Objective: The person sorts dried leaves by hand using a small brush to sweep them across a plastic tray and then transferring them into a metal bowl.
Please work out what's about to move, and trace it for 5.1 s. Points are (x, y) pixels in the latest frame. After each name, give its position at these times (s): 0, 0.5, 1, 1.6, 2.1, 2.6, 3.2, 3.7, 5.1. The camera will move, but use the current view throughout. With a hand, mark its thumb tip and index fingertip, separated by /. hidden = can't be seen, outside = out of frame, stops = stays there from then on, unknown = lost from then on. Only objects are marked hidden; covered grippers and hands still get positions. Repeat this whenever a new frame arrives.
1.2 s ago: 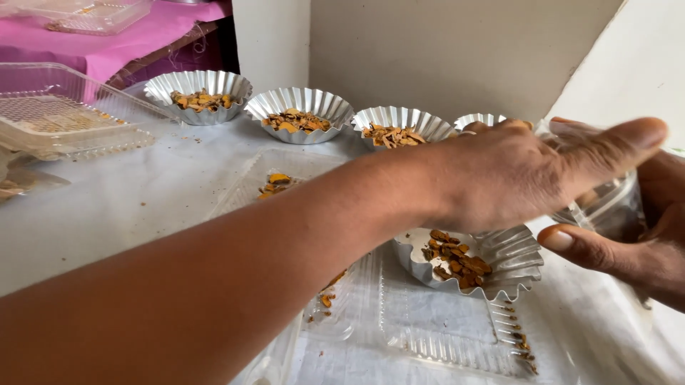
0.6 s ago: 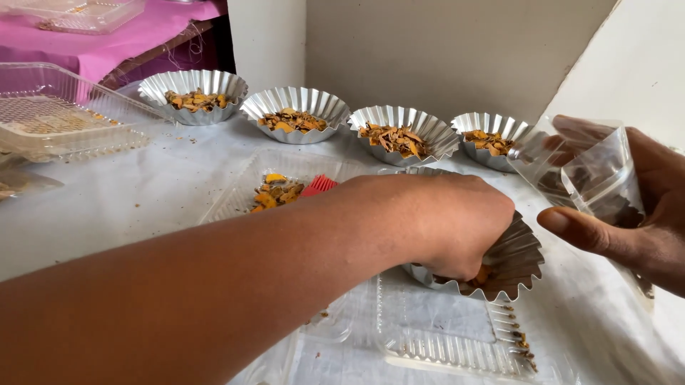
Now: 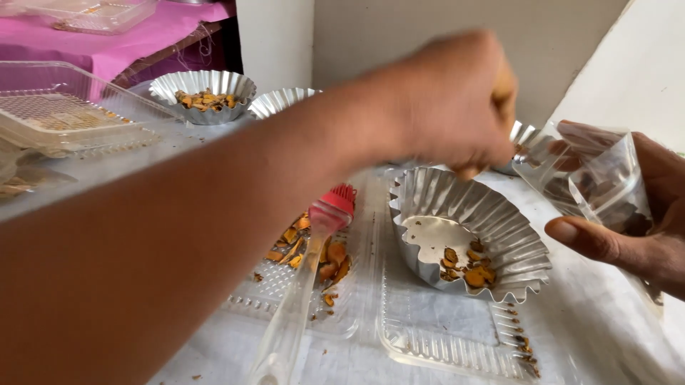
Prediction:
fluted metal bowl: (469, 235) (469, 235) (469, 235) (469, 235) (469, 235) (469, 235) (469, 235) (482, 257) (483, 258)
left hand: (492, 162)/(492, 164) (548, 112)/(565, 127) (479, 276)/(460, 272) (475, 269)/(475, 254) (470, 266)/(467, 269) (484, 226)/(476, 228) (467, 161)/(477, 186) (455, 269)/(456, 271) (429, 265)/(446, 266)
right hand: (556, 229)/(565, 134) (556, 232)/(560, 133) (570, 217)/(582, 119) (558, 219)/(572, 125) (562, 219)/(575, 123) (562, 218)/(574, 122) (573, 220)/(579, 119) (566, 222)/(574, 122) (566, 218)/(575, 122)

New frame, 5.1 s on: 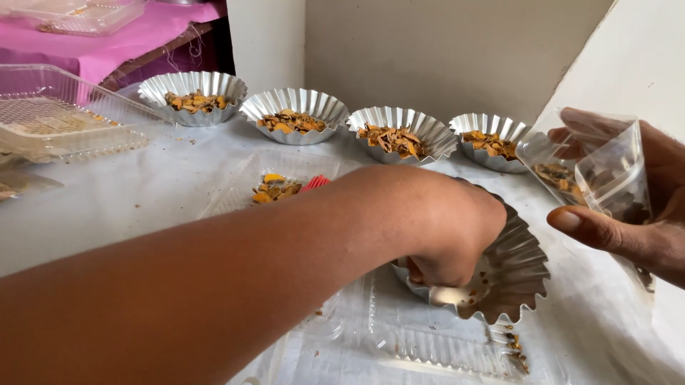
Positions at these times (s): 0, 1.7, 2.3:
clear plastic bag: (599, 179) (621, 155) (634, 147)
left hand: (423, 266)/(441, 267) outside/(589, 175) outside/(577, 194)
right hand: (560, 217)/(568, 120) (556, 224)/(568, 116) (560, 211)/(591, 93)

